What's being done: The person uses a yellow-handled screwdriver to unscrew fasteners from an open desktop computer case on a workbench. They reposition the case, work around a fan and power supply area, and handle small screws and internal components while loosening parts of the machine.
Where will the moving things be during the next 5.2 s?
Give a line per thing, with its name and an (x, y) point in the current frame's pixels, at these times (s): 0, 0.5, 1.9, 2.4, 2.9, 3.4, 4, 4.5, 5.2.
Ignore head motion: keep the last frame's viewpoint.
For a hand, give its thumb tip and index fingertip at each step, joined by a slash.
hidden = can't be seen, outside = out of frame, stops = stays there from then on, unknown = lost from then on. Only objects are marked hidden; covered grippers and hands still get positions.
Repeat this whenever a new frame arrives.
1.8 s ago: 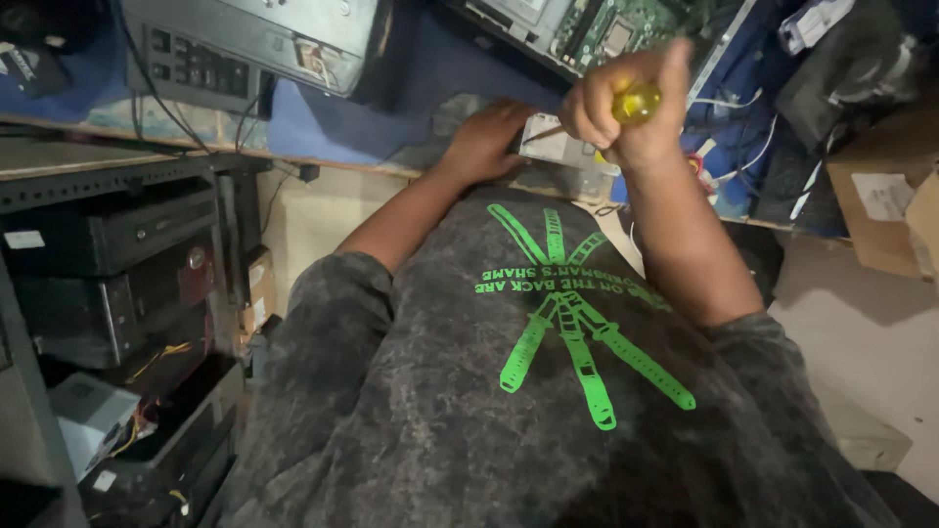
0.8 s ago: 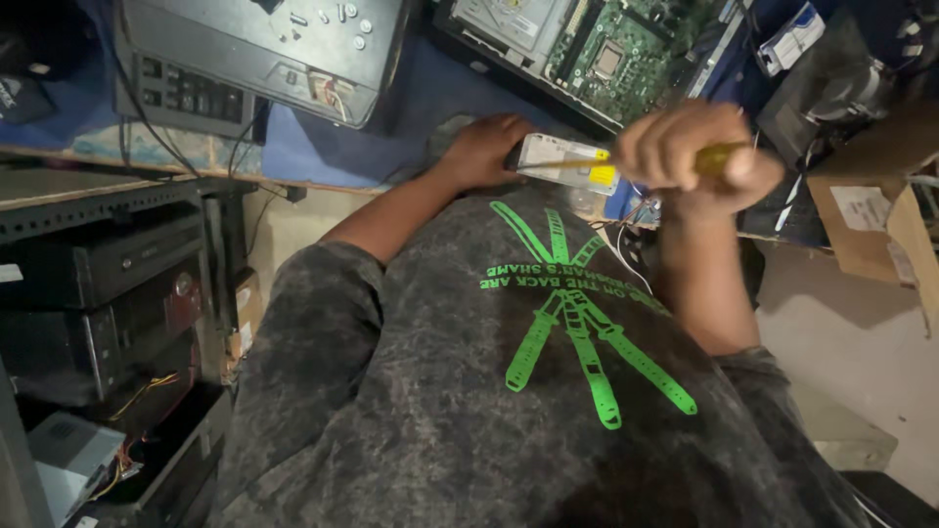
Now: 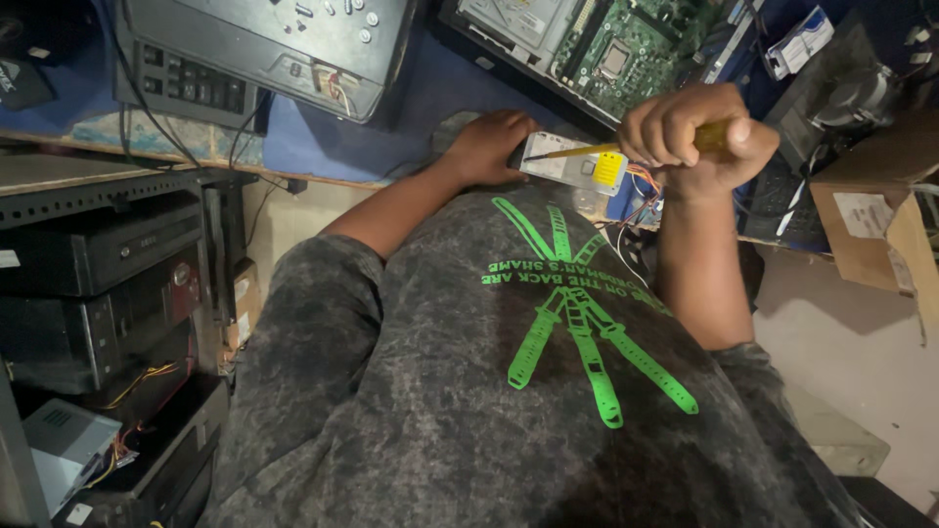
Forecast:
yellow-handled screwdriver: (653, 142) (627, 134) (686, 146) (601, 167) (572, 181) (569, 163) (616, 190) (610, 169) (566, 190)
silver power supply with yellow label and wires: (574, 163) (572, 169) (570, 169) (566, 166) (570, 165) (570, 164) (581, 145) stops
left hand: (529, 182)/(542, 127) (529, 181)/(543, 124) (533, 179)/(537, 134) (529, 181)/(540, 127) (531, 172)/(533, 128) (531, 176)/(537, 126) (561, 186)/(577, 154) (555, 159)/(560, 147) unknown
right hand: (747, 126)/(700, 161) (702, 111)/(654, 137) (850, 126)/(743, 159) (569, 171)/(582, 158) (520, 166)/(521, 151) (536, 150)/(538, 144) (577, 182)/(579, 182) (571, 169)/(569, 162) (537, 190)/(529, 185)

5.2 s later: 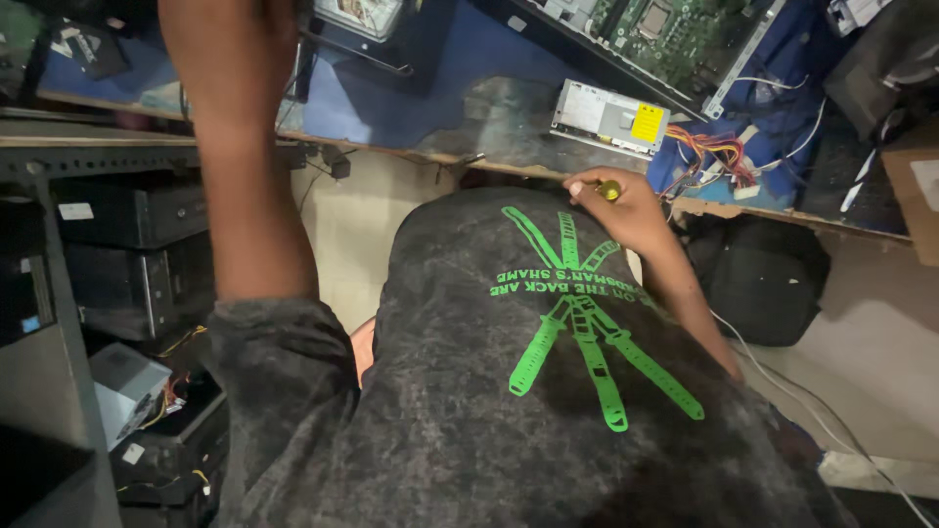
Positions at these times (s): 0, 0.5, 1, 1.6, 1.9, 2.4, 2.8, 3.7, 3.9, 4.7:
yellow-handled screwdriver: (609, 191) (612, 218) (591, 260) (601, 266) (682, 229) (596, 161) (423, 200) (424, 160) (429, 157) (430, 134)
silver power supply with yellow label and wires: (609, 120) (609, 120) (575, 137) (550, 147) (543, 135) (571, 124) (561, 125) (556, 150) (553, 157) (670, 143)
right hand: (578, 190)/(570, 184) (583, 212)/(576, 210) (563, 249)/(561, 247) (575, 254)/(570, 251) (664, 207)/(644, 210) (640, 140)/(629, 106) (555, 173)/(567, 97) (550, 168)/(559, 108) (546, 180)/(559, 123) (650, 180)/(733, 133)

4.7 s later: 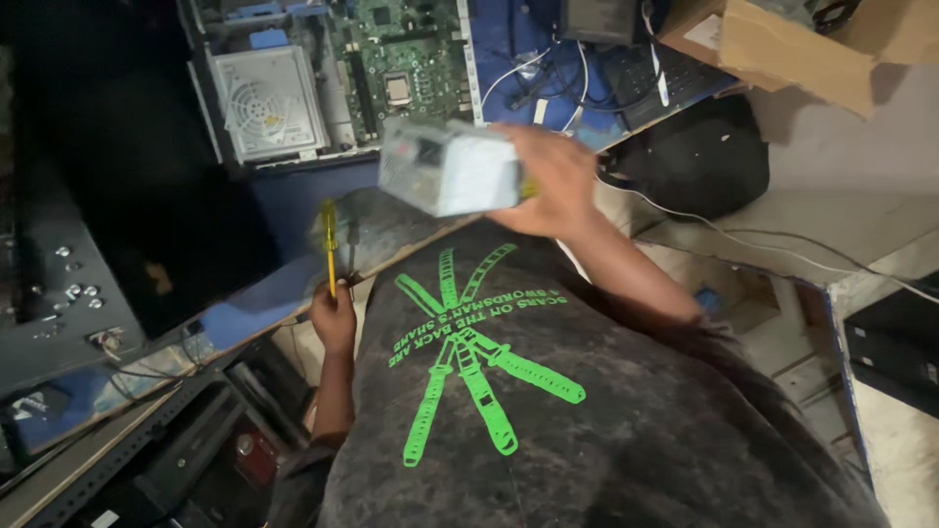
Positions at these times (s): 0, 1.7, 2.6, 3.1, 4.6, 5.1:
yellow-handled screwdriver: (330, 248) (353, 258) (362, 270) (373, 269) (354, 218) (428, 209)
silver power supply with yellow label and wires: (462, 169) outside hidden hidden hidden hidden
open desktop computer case: (337, 66) (337, 66) (337, 66) (337, 66) (380, 85) (374, 122)
left hand: (341, 272)/(344, 279) (367, 275)/(369, 287) (372, 295)/(371, 309) (383, 292)/(384, 302) (352, 249)/(346, 241) (393, 251)/(397, 228)
right hand: (481, 193)/(500, 129) outside (576, 199)/(573, 195) (569, 206)/(571, 162) (425, 209)/(418, 159) (455, 213)/(444, 176)

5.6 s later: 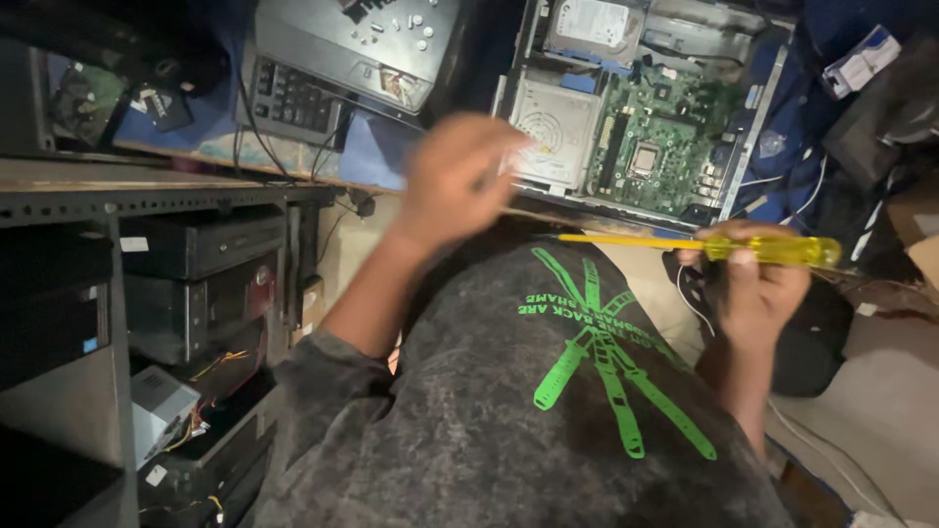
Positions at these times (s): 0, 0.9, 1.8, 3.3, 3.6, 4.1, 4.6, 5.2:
yellow-handled screwdriver: (712, 246) (694, 237) (748, 254) (833, 279) (842, 287) (891, 290) outside outside
small metal screw: hidden hidden (503, 178) (558, 201) (567, 205) (625, 210) (652, 213) (649, 187)
left hand: (512, 163)/(524, 143) (375, 12)/outside (489, 151)/(488, 146) (554, 206)/(559, 191) (561, 209)/(568, 197) (617, 217)/(624, 204) (643, 213)/(649, 204) (636, 192)/(641, 180)
right hand: (740, 254)/(732, 241) (718, 236)/(714, 223) (784, 264)/(774, 257) outside/(919, 297) outside/(926, 297) outside outside outside

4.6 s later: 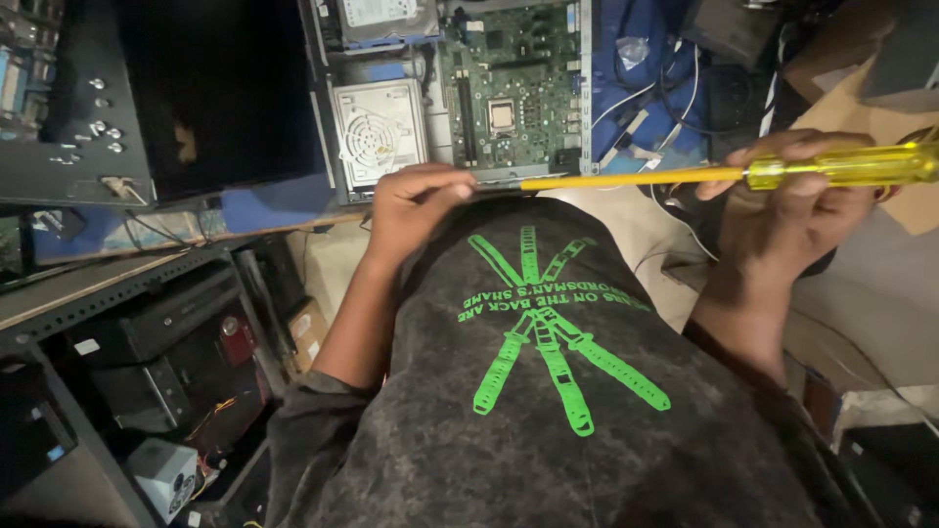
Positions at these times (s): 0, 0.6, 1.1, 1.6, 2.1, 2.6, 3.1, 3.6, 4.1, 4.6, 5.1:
yellow-handled screwdriver: (734, 175) (752, 158) (737, 151) (723, 141) (726, 155) (685, 168) (654, 167) (635, 158) (627, 160) (624, 161) (619, 164)
small metal screw: (472, 188) (473, 157) (453, 147) (454, 145) hidden hidden hidden hidden hidden hidden hidden
left hand: (463, 191)/(466, 180) (460, 168)/(463, 154) (444, 151)/(444, 135) (447, 155)/(444, 140) (513, 168)/(519, 156) (562, 173)/(566, 170) (552, 165)/(571, 167) (545, 162)/(578, 159) (549, 158)/(575, 155) (552, 161)/(576, 155) (567, 168)/(593, 149)
right hand: (814, 185)/(799, 159) (839, 169)/(816, 149) (817, 158)/(793, 140) (800, 144)/(782, 128) (759, 159)/(765, 138) (658, 171)/(689, 148) (621, 176)/(654, 152) (609, 165)/(633, 147) (603, 166)/(625, 146) (599, 167)/(623, 147) (589, 172)/(624, 152)

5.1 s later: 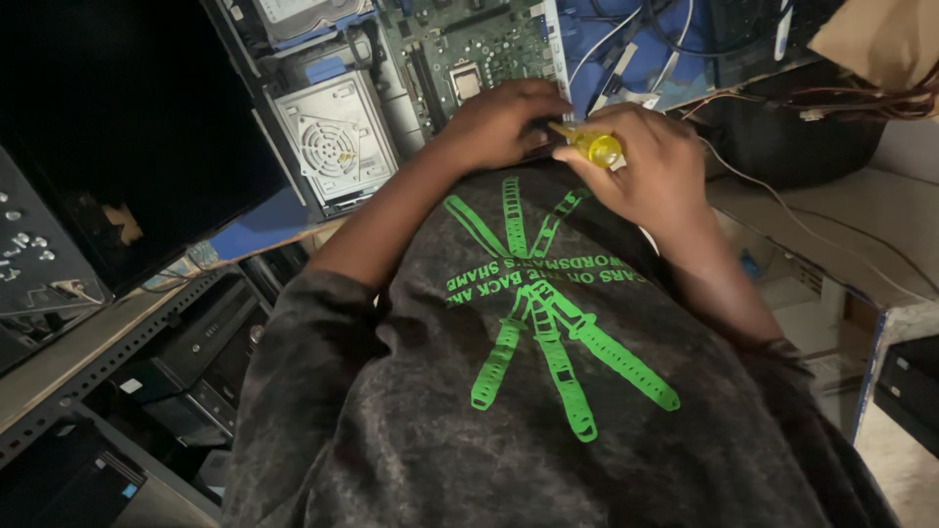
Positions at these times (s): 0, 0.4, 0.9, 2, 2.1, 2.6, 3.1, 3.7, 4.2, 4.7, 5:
yellow-handled screwdriver: (591, 144) (593, 158) hidden (608, 136) (588, 126) (580, 135) (572, 145) (581, 148) (592, 152) (591, 149) (582, 149)
left hand: (542, 140)/(568, 113) (566, 153)/(579, 138) (568, 149)/(594, 122) (600, 145)/(623, 101) (595, 144)/(620, 107) (586, 159)/(621, 109) (578, 156)/(596, 112) (585, 155)/(585, 127) (585, 163)/(581, 133) (585, 162)/(592, 130) (531, 183)/(527, 130)
right hand: (559, 158)/(595, 129) (568, 182)/(588, 145) (570, 189)/(586, 159) (587, 153)/(600, 117) (601, 155)/(601, 128) (585, 185)/(596, 152) (578, 176)/(582, 144) (582, 160)/(587, 138) (575, 166)/(582, 139) (574, 159)/(585, 136) (571, 151)/(582, 129)

